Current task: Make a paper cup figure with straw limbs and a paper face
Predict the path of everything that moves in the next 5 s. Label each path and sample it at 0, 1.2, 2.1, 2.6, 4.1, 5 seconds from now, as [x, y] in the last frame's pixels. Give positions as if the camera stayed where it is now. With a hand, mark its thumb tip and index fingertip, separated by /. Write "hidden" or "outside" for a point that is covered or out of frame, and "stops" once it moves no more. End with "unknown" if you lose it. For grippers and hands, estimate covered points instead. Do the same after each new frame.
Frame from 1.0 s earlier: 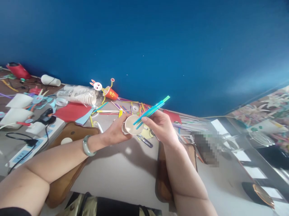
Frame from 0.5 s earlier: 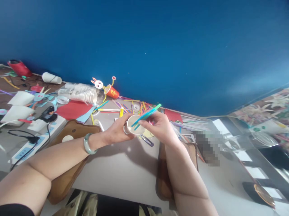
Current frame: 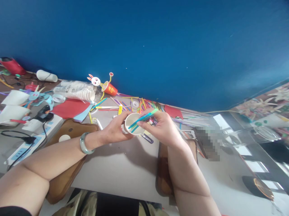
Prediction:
white paper cup: [134, 124] [135, 132] [137, 131] [132, 125] [131, 124] [131, 121]
blue and green straw bundle: [144, 118] [150, 131] [144, 126] [157, 128] [151, 130] [149, 126]
left hand: [137, 134]/[137, 117] [136, 143]/[142, 120] [136, 144]/[141, 121] [134, 138]/[137, 118] [136, 135]/[138, 119] [136, 132]/[140, 116]
right hand: [139, 121]/[139, 119] [142, 129]/[139, 130] [140, 128]/[138, 127] [147, 125]/[152, 127] [139, 125]/[139, 128] [139, 123]/[140, 125]

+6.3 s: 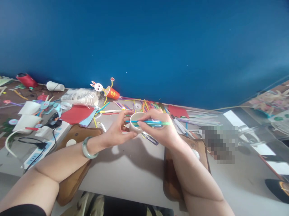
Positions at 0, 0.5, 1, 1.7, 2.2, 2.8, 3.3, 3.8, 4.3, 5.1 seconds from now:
white paper cup: [136, 124] [140, 127] [141, 125] [140, 118] [138, 122] [136, 125] [134, 134] [131, 127] [132, 121] [133, 118]
blue and green straw bundle: [150, 123] [152, 122] [148, 108] [146, 115] [143, 110] [140, 110] [128, 119] [124, 113] [124, 115] [121, 116]
left hand: [139, 134]/[135, 114] [133, 122]/[133, 123] [132, 118]/[132, 119] [135, 127]/[131, 126] [134, 122]/[130, 125] [131, 113]/[129, 118] [137, 126]/[132, 122] [131, 115]/[128, 115] [129, 118]/[128, 117] [129, 116]/[124, 116]
right hand: [141, 121]/[141, 123] [141, 122]/[141, 122] [145, 112]/[148, 112] [146, 115]/[143, 114] [145, 116]/[146, 118] [140, 115]/[134, 113] [135, 125]/[127, 113] [129, 129]/[129, 108] [131, 127]/[129, 109] [132, 125]/[131, 108]

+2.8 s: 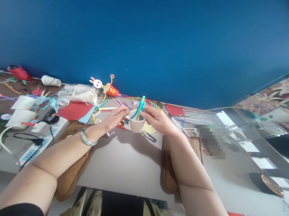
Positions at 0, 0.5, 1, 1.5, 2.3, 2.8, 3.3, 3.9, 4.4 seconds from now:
white paper cup: [136, 122] [134, 131] [131, 124] [132, 119] [134, 116] [136, 114] stops
blue and green straw bundle: [140, 107] [129, 116] [124, 111] [125, 112] [122, 113] [120, 114] [119, 115] [121, 119] [121, 115]
left hand: [132, 111]/[129, 115] [137, 123]/[132, 119] [132, 113]/[128, 113] [129, 115]/[129, 114] [130, 114]/[125, 113] [129, 115]/[123, 113] [129, 114]/[122, 114] [130, 117]/[125, 118] [129, 115]/[125, 115]
right hand: [141, 112]/[134, 111] [135, 122]/[128, 110] [130, 126]/[130, 106] [131, 125]/[129, 107] [132, 122]/[131, 105] [132, 121]/[134, 105] [131, 123]/[135, 106] stops

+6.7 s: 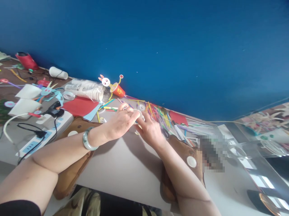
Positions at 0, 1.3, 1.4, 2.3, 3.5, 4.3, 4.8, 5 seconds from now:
white paper cup: [140, 116] [140, 116] [140, 116] [145, 120] [140, 123] [139, 117] stops
left hand: [127, 117]/[134, 121] [129, 119]/[141, 121] [129, 119]/[140, 121] [137, 125]/[139, 131] [132, 124]/[134, 131] [141, 117]/[140, 123] stops
right hand: [137, 123]/[135, 116] [139, 122]/[141, 110] [139, 122]/[142, 111] [139, 127]/[144, 116] [135, 129]/[139, 114] [145, 124]/[144, 120] [144, 123]/[144, 124] [143, 124]/[145, 123]

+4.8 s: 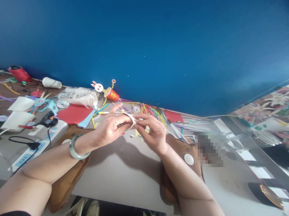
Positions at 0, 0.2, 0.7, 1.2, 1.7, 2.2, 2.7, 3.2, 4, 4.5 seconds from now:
white paper cup: [130, 121] [130, 121] [131, 120] [130, 123] [129, 123] [128, 121] [137, 111] [132, 115] [130, 117] [126, 116]
blue and green straw bundle: hidden hidden hidden [135, 124] [133, 117] [131, 111] [130, 104] [124, 108] [123, 110] [121, 108]
left hand: [131, 120]/[130, 128] [131, 120]/[131, 126] [131, 121]/[128, 120] [128, 122]/[128, 124] [124, 123]/[131, 123] [120, 122]/[128, 127] [121, 109]/[116, 94] [125, 107]/[125, 104] [127, 110]/[126, 106] [134, 124]/[126, 101]
right hand: [135, 125]/[135, 125] [134, 126]/[136, 124] [135, 125]/[135, 122] [133, 126]/[134, 124] [135, 122]/[135, 124] [135, 123]/[135, 123] [148, 111]/[147, 113] [141, 114]/[141, 116] [140, 114]/[141, 117] [137, 117]/[138, 119]

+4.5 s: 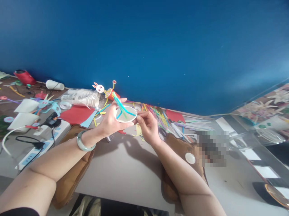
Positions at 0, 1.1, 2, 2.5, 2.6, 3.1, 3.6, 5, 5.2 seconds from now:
white paper cup: [126, 116] [129, 120] [137, 114] [140, 113] [139, 113] [140, 118] [135, 125] [135, 121] [134, 124]
blue and green straw bundle: [121, 107] [134, 114] [142, 108] [143, 107] [143, 107] [146, 111] [146, 116] [145, 112] [145, 113]
left hand: [135, 123]/[126, 101] [133, 131]/[131, 105] [130, 114]/[124, 116] [127, 110]/[121, 113] [127, 109]/[121, 113] [133, 125]/[130, 111] [137, 131]/[137, 123] [136, 125]/[136, 112] [135, 123]/[136, 118]
right hand: [138, 117]/[138, 119] [133, 118]/[135, 116] [143, 114]/[144, 113] [145, 113]/[146, 112] [145, 113]/[145, 112] [137, 115]/[139, 117] [137, 122]/[137, 117] [145, 113]/[147, 114] [146, 115]/[147, 116]

